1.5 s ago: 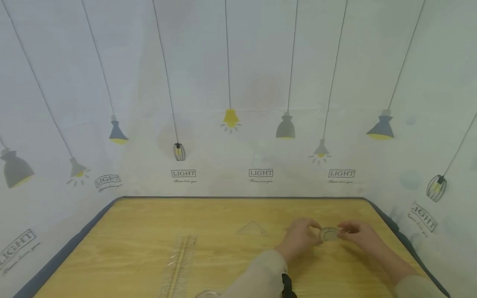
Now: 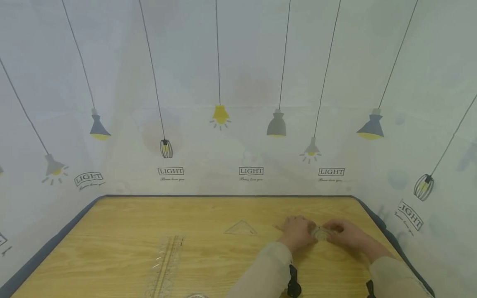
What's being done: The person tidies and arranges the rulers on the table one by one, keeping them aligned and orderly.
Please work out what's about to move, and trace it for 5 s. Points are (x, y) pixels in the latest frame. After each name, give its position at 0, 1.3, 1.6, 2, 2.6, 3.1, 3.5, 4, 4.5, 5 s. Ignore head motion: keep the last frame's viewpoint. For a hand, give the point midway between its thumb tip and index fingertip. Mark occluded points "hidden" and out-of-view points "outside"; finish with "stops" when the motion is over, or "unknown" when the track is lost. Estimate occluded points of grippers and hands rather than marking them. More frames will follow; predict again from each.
clear round protractor: (322, 234) (317, 231) (314, 228) (304, 230) (289, 236) (272, 241) (262, 249) (250, 265) (242, 288) outside
left hand: (313, 229) (310, 224) (306, 223) (297, 223) (283, 229) (267, 234) (258, 241) (248, 255) (237, 272) (233, 286)
right hand: (321, 227) (319, 224) (315, 221) (306, 222) (292, 227) (275, 231) (267, 237) (256, 253) (250, 272) (245, 282)

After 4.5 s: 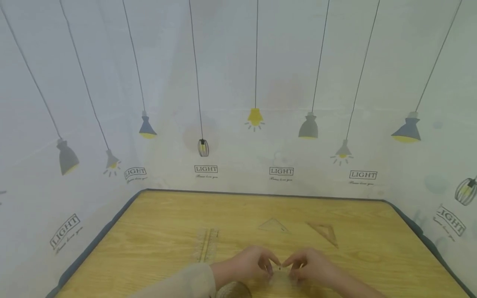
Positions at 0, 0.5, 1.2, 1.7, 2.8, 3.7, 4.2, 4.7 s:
clear round protractor: (280, 277) (277, 289) (275, 294) (274, 295) (275, 297) (273, 297) (273, 297) (272, 293)
left hand: (272, 264) (269, 276) (267, 282) (267, 282) (267, 279) (268, 282) (266, 280) (268, 271)
right hand: (285, 265) (281, 274) (279, 280) (279, 282) (280, 282) (277, 283) (278, 282) (278, 276)

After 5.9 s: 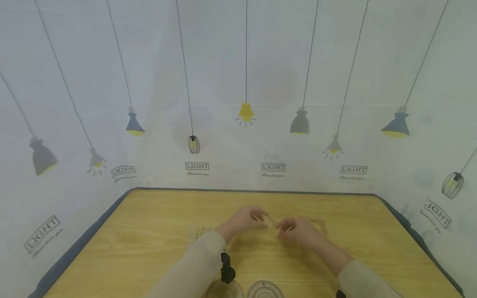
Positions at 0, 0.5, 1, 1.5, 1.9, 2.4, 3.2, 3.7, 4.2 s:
left hand: (267, 217) (261, 209) (257, 216) stops
right hand: (277, 228) (274, 215) stops

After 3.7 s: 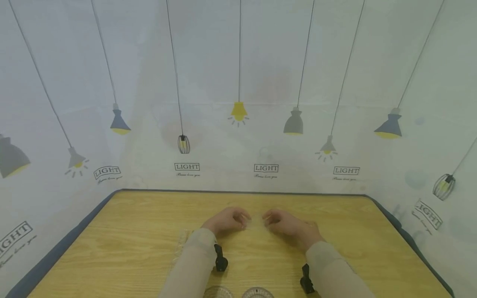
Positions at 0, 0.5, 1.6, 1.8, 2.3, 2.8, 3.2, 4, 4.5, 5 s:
clear triangular set square: (257, 223) (258, 225) (272, 239) (275, 244) (283, 256) (296, 268) (302, 275) (304, 292) stops
left hand: (249, 220) (248, 221) (261, 234) (264, 240) (271, 248) (282, 263) (288, 273) (288, 285) (286, 290) (290, 286)
right hand: (265, 219) (266, 221) (280, 235) (283, 239) (292, 248) (303, 262) (309, 272) (311, 284) stops

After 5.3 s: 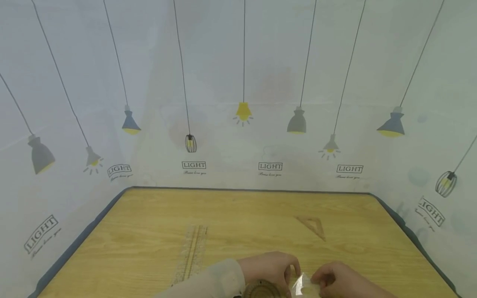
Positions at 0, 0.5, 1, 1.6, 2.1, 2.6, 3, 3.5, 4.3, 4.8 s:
left hand: (292, 279) (293, 279) (295, 268) (296, 242) (295, 226) (298, 220) stops
right hand: (313, 281) (313, 282) (313, 267) (315, 246) (321, 229) (318, 222) (319, 221) (317, 223) (318, 221) (319, 219)

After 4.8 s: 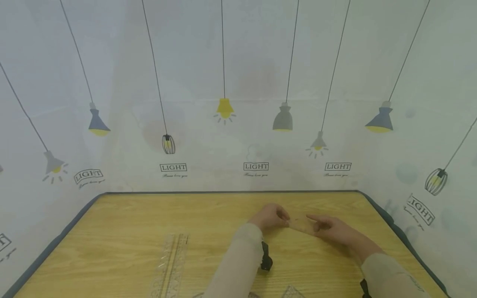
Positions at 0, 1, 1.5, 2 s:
brown tinted triangular set square: (303, 225) (302, 227) (303, 230) (305, 240)
left hand: (287, 219) (288, 225) (287, 225) (288, 234)
right hand: (307, 221) (308, 222) (308, 223) (312, 232)

